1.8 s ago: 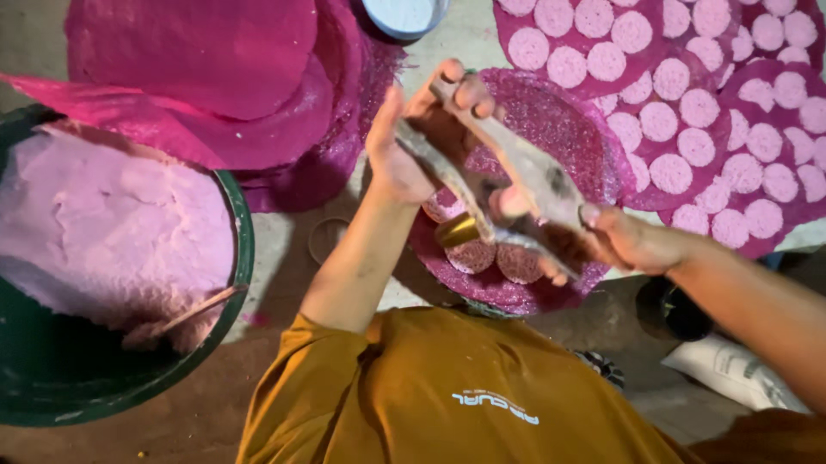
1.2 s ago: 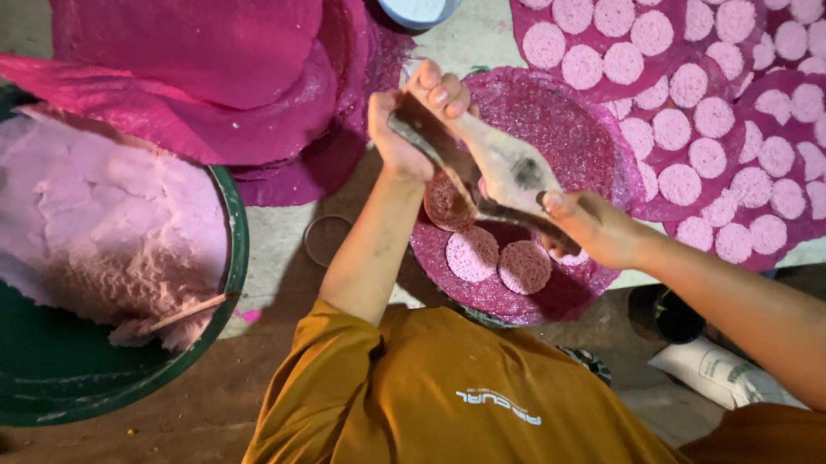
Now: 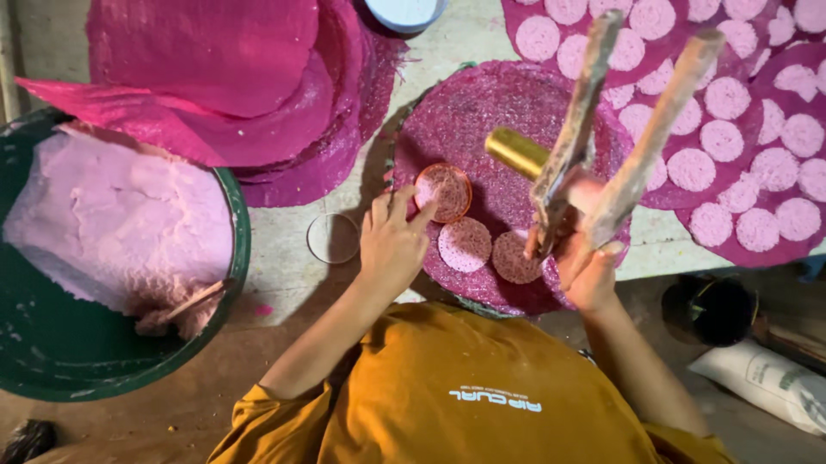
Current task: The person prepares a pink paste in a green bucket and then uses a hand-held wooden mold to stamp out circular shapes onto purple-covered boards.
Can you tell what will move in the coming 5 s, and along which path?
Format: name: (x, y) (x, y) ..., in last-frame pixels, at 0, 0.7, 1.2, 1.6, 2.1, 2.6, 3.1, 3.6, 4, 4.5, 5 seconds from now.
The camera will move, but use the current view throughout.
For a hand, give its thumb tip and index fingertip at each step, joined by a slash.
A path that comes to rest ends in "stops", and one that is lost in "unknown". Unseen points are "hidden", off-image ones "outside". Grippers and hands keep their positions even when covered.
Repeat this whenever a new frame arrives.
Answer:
wooden dough press with brass nozzle: (581, 187) (632, 208) (630, 198) (495, 168) (444, 108) (462, 95) (472, 102) (482, 89) (507, 90) (591, 133) (703, 200)
orange ring mold: (443, 193) (445, 199) (451, 133) (456, 143) (456, 143) (456, 143) (456, 143) (456, 143) (456, 143) (454, 154) (518, 181)
left hand: (420, 236)/(432, 203) (444, 233)/(437, 150) (442, 149)/(445, 86) (365, 72)/(444, 39) (315, 36)/(345, 43) (358, 26)/(375, 32) (372, 34)/(387, 37) (379, 7)/outside (424, 101)/(433, 95) (468, 185)/(440, 110) (528, 215)/(525, 160)
right hand: (623, 247)/(550, 203) (658, 278)/(595, 225) (654, 271)/(591, 222) (565, 171)/(525, 207) (493, 113)/(512, 161) (506, 104)/(523, 135) (512, 107)/(531, 151) (525, 104)/(535, 134) (549, 118)/(541, 153) (621, 189)/(569, 195) (721, 263)/(657, 233)

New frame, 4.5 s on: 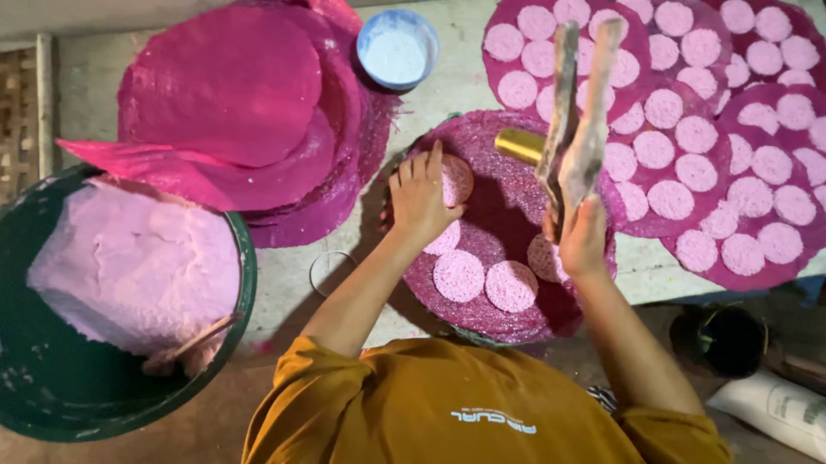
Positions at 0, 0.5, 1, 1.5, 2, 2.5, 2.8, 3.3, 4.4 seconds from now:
wooden dough press with brass nozzle: (569, 155) (675, 210) (623, 171) (496, 421) outside outside outside outside (73, 388)
orange ring mold: (448, 182) (508, 203) (510, 231) stops
wooden-handled spatula: (200, 338) (200, 338) (200, 338) (200, 338) (200, 338) (200, 366) (170, 372) hidden (178, 327)
left hand: (463, 208)/(435, 142) (520, 232)/(513, 183) (508, 257)/(493, 187) (464, 404)/(469, 376) outside outside outside outside (34, 385)/(49, 362)
right hand: (601, 200)/(556, 211) (699, 265)/(639, 245) (638, 242)/(618, 235) (575, 443)/(523, 352) outside/(242, 434) (194, 395)/(174, 367) (148, 385)/(147, 374) (87, 366)/(107, 355) (47, 451)/(36, 439)

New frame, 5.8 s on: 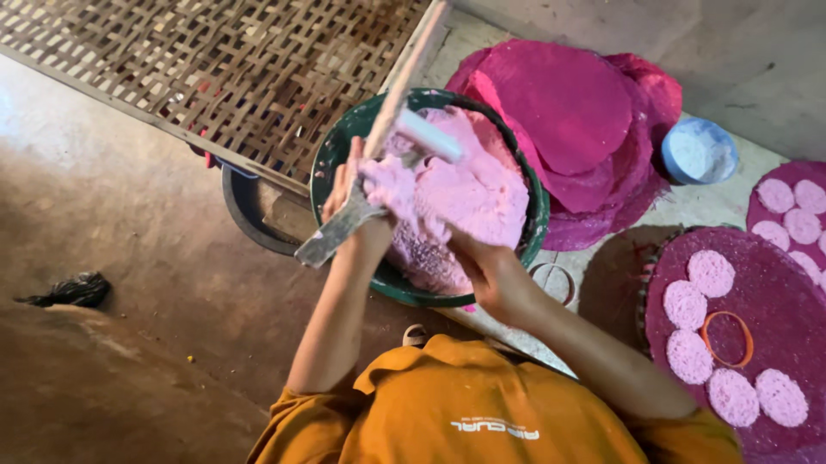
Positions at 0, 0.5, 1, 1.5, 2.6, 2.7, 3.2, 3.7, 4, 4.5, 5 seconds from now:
wooden dough press with brass nozzle: (372, 178) (376, 180) (414, 229) (412, 216) (354, 189) (381, 188) (378, 168) (420, 178) (646, 292) (801, 426) outside
wooden-handled spatula: (441, 229) (448, 224) (534, 236) (553, 217) (499, 205) (442, 186) (449, 199) (454, 248) stops
left hand: (399, 180)/(356, 138) (396, 191)/(373, 144) (422, 225)/(428, 210) (440, 233)/(432, 197) (356, 174)/(363, 150) (386, 183)/(379, 154) (394, 176)/(378, 150) (436, 223)/(438, 201) (582, 318)/(596, 278) (749, 433)/(758, 410) outside
right hand: (463, 257)/(447, 225) (473, 251)/(465, 228) (457, 254)/(459, 241) (463, 236)/(462, 227) (536, 228)/(505, 196) (484, 225)/(459, 194) (462, 231)/(455, 220) (504, 223)/(487, 186) (761, 300)/(756, 200) outside outside

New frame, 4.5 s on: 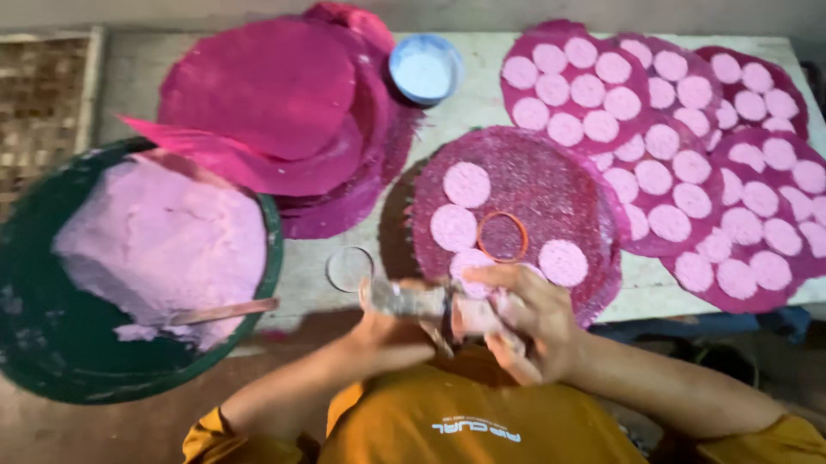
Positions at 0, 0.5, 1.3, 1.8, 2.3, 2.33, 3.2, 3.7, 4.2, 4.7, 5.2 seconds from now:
wooden dough press with brass nozzle: (462, 313) (536, 202) (517, 164) (506, 167) (504, 150) (503, 152) (511, 152) (620, 193) (647, 215) (641, 231) (621, 218)
orange ring mold: (502, 237) (502, 237) (502, 237) (502, 237) (502, 237) (502, 237) (502, 237) (483, 204) (502, 157) (471, 158) (456, 198)
round board covered with purple mesh: (516, 229) (516, 229) (516, 229) (516, 229) (516, 229) (516, 229) (516, 229) (516, 229) (516, 229) (482, 206) (493, 174)
left hand: (457, 331)/(460, 305) (452, 172)/(498, 93) (432, 99)/(450, 95) (427, 102)/(442, 106) (430, 75)/(448, 79) (430, 78)/(448, 81) (450, 67)/(480, 66) (485, 227)/(488, 160) (505, 184)/(496, 113) (395, 156)/(400, 147) (443, 194)/(435, 170)
right hand: (492, 332)/(501, 298) (616, 222)/(552, 247) (574, 176)/(562, 209) (558, 182)/(556, 232) (544, 175)/(536, 205) (543, 176)/(537, 211) (553, 181)/(523, 197) (640, 245)/(596, 216) (659, 270)/(618, 241) (653, 286)/(611, 251) (629, 271)/(595, 246)

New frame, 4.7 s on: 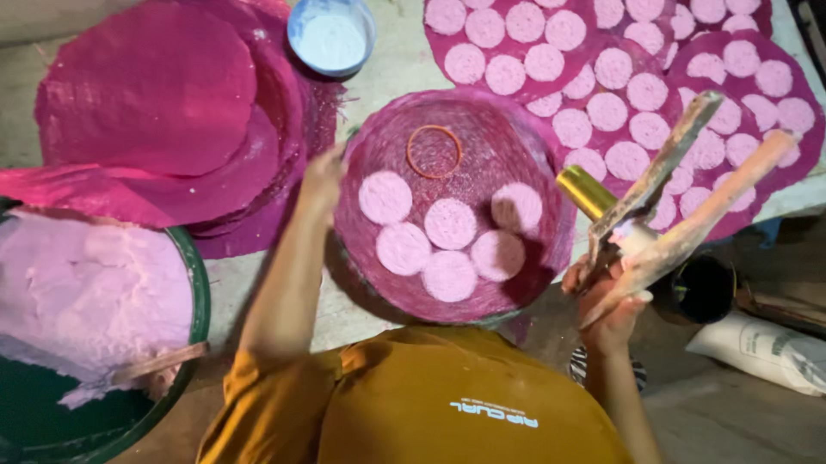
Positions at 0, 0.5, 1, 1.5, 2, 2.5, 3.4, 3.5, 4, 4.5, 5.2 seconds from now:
wooden dough press with brass nozzle: (631, 235) (607, 221) (612, 219) (464, 193) (425, 201) (418, 192) (443, 188) (448, 187) (521, 181) (574, 212) (609, 241)
orange ring mold: (434, 151) (418, 213) (417, 216) (422, 229) (422, 229) (422, 229) (422, 229) (422, 229) (422, 229) (417, 238) (411, 198)
round board covered with purple mesh: (453, 206) (451, 189) stops
left hand: (345, 166)/(350, 152) (401, 215)/(387, 189) (397, 208)/(392, 192) (335, 117)/(372, 130) (307, 161)/(331, 170) (306, 138)/(327, 154) (334, 145)/(376, 144) (354, 169)/(396, 170) (397, 259)/(408, 227) (423, 271)/(400, 204) (424, 225)/(381, 146)
right hand: (648, 307)/(600, 255) (620, 290)/(581, 251) (628, 287)/(590, 242) (516, 188)/(522, 245) (470, 205)/(504, 239) (460, 203)/(470, 206) (488, 200)/(498, 217) (493, 204)/(497, 218) (558, 219)/(518, 227) (600, 260)/(556, 250) (626, 291)/(576, 280)

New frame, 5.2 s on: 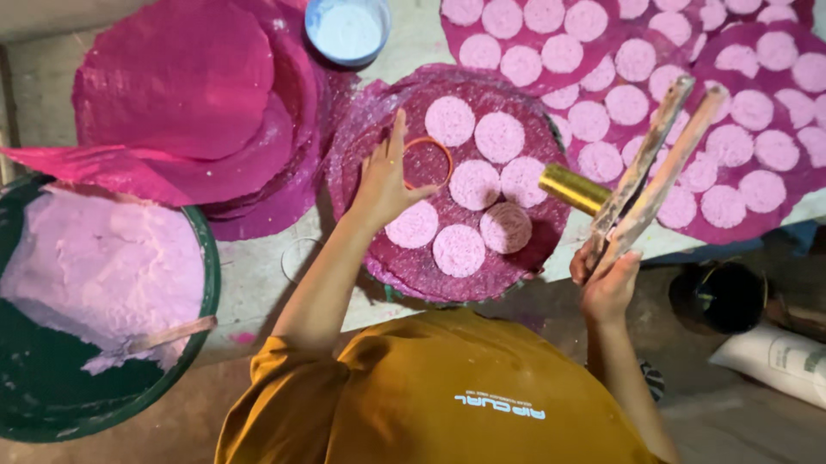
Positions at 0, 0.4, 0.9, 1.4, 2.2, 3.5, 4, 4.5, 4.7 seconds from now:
wooden dough press with brass nozzle: (626, 206) (467, 332) (388, 452) (15, 420) outside outside outside outside outside
orange ring mold: (425, 164) (421, 181) stops
wooden-handled spatula: (165, 336) (165, 336) (165, 336) (165, 336) (89, 273) (120, 312) (115, 328) (125, 329) (37, 346)
left hand: (437, 190)/(395, 108) (465, 330)/(478, 297) (362, 424)/(374, 383) outside/(48, 424) outside (39, 393)/outside (32, 386)/outside (26, 378)/outside outside
right hand: (643, 256)/(591, 248) (529, 378)/(551, 317) outside/(443, 423) (69, 268)/(42, 277) (79, 298)/(76, 291) outside outside outside outside

